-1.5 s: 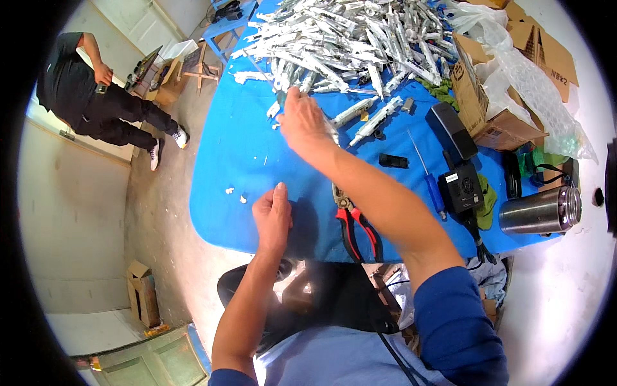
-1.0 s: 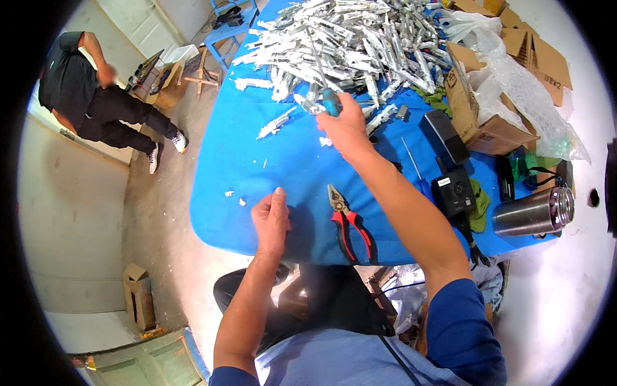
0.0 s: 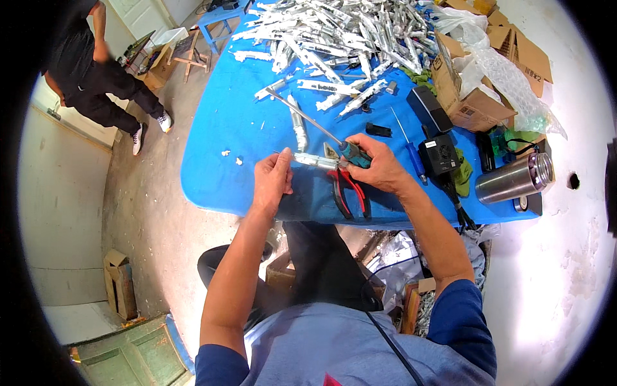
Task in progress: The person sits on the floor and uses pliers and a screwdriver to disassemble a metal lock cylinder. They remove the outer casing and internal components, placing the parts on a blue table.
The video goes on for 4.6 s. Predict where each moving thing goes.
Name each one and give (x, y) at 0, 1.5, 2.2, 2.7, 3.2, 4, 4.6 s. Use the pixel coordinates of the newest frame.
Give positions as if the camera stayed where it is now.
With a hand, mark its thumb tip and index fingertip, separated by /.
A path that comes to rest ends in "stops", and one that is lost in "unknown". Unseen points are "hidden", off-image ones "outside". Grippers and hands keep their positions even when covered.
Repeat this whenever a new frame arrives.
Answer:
teal-handled screwdriver: (339, 144) (390, 197) (358, 246) (357, 253) (355, 248) (361, 246) (355, 305)
silver metal lock part: (316, 161) (346, 233) (320, 285) (320, 292) (313, 297) (318, 295) (304, 280)
left hand: (286, 146)/(288, 169) (323, 239)/(324, 256) (307, 299)/(311, 309) (306, 303)/(310, 318) (318, 307)/(315, 314) (299, 296)/(313, 318) (288, 287)/(304, 307)
right hand: (345, 167)/(345, 150) (365, 225)/(376, 208) (335, 275)/(347, 254) (335, 279)/(347, 259) (336, 277)/(345, 257) (342, 273)/(352, 253) (360, 327)/(358, 306)

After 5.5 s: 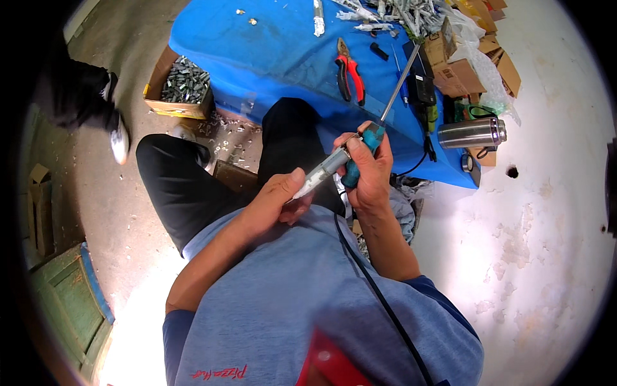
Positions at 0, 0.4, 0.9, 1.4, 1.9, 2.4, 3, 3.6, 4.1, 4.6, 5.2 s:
teal-handled screwdriver: (381, 122) (377, 127) (374, 117) (370, 108) (364, 173) (359, 190) (360, 191) (359, 189) (361, 188) (354, 188) (370, 129)
silver metal lock part: (325, 170) (326, 170) (327, 164) (320, 142) (297, 123) (291, 132) (291, 134) (287, 136) (288, 145) (319, 164) (295, 70)
left hand: (299, 170)/(304, 203) (303, 172)/(300, 200) (307, 174)/(305, 200) (316, 156)/(309, 180) (302, 137)/(293, 154) (298, 145)/(290, 160) (297, 150)/(288, 163) (295, 152)/(287, 166) (294, 161)/(286, 176) (314, 179)/(303, 186) (299, 87)/(288, 102)
right hand: (352, 141)/(361, 130) (350, 147)/(360, 132) (347, 138)/(356, 125) (351, 126)/(357, 115) (376, 205)/(378, 175) (378, 218)/(376, 189) (379, 216)/(373, 192) (375, 209)/(371, 186) (379, 207)/(372, 189) (378, 209)/(373, 188) (387, 154)/(383, 133)

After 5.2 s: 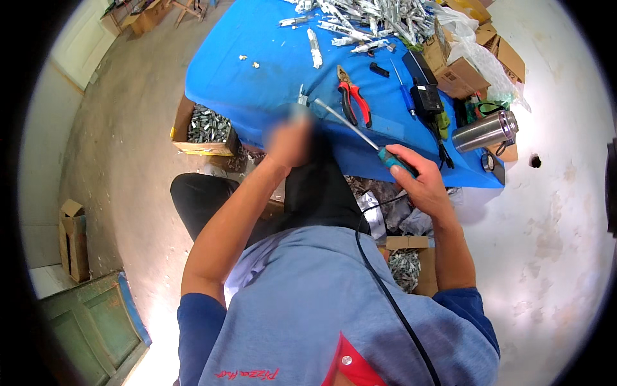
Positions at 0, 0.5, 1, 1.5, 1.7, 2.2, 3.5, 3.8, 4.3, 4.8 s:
teal-handled screwdriver: (377, 149) (365, 139) (365, 137) (362, 133) (363, 128) (353, 138) (343, 143) (338, 143) (340, 143) (338, 148)
silver metal lock part: (302, 104) (299, 98) (298, 98) (294, 103) (293, 103) (289, 102) (282, 102) stops
left hand: (308, 119)/(301, 134) (307, 116)/(297, 131) (307, 119)/(298, 132) (302, 112)/(297, 130) (301, 113)/(295, 131) (297, 112)/(291, 131) (291, 115)/(283, 131) stops
right hand: (396, 170)/(390, 151) (384, 153)/(377, 137) (386, 151)/(376, 135) (382, 149)/(372, 131) (383, 142)/(373, 126) (369, 153)/(362, 137) (359, 157)/(349, 143) (353, 163)/(345, 140) (356, 155)/(344, 144) (355, 157)/(342, 146)

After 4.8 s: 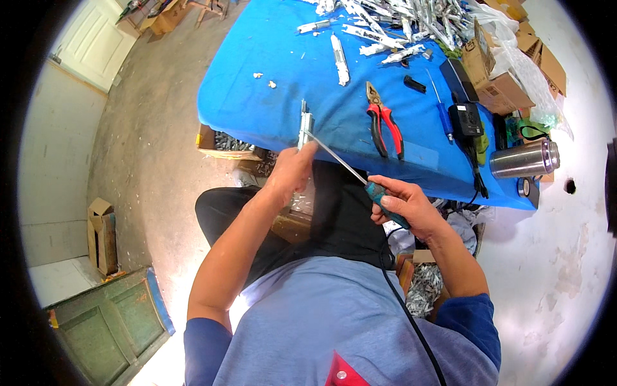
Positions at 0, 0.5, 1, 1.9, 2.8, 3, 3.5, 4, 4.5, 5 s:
teal-handled screwdriver: (365, 182) (366, 177) (371, 176) (368, 173) (370, 172) (367, 173) (368, 175) (364, 173) (374, 172) (372, 170)
left hand: (314, 141)/(303, 163) (314, 140)/(306, 162) (316, 143)/(310, 162) (317, 140)/(312, 158) (318, 142)/(314, 162) (317, 140)/(314, 159) (315, 144)/(311, 163) (316, 141)/(313, 161) (318, 147)/(315, 166) (317, 147)/(315, 167)
right hand: (382, 195)/(370, 178) (379, 196)/(373, 172) (390, 186)/(376, 174) (381, 187)/(374, 168) (382, 189)/(376, 165) (379, 191)/(374, 166) (387, 185)/(373, 173) (376, 189)/(369, 168) (389, 179)/(377, 170) (385, 179)/(374, 169)

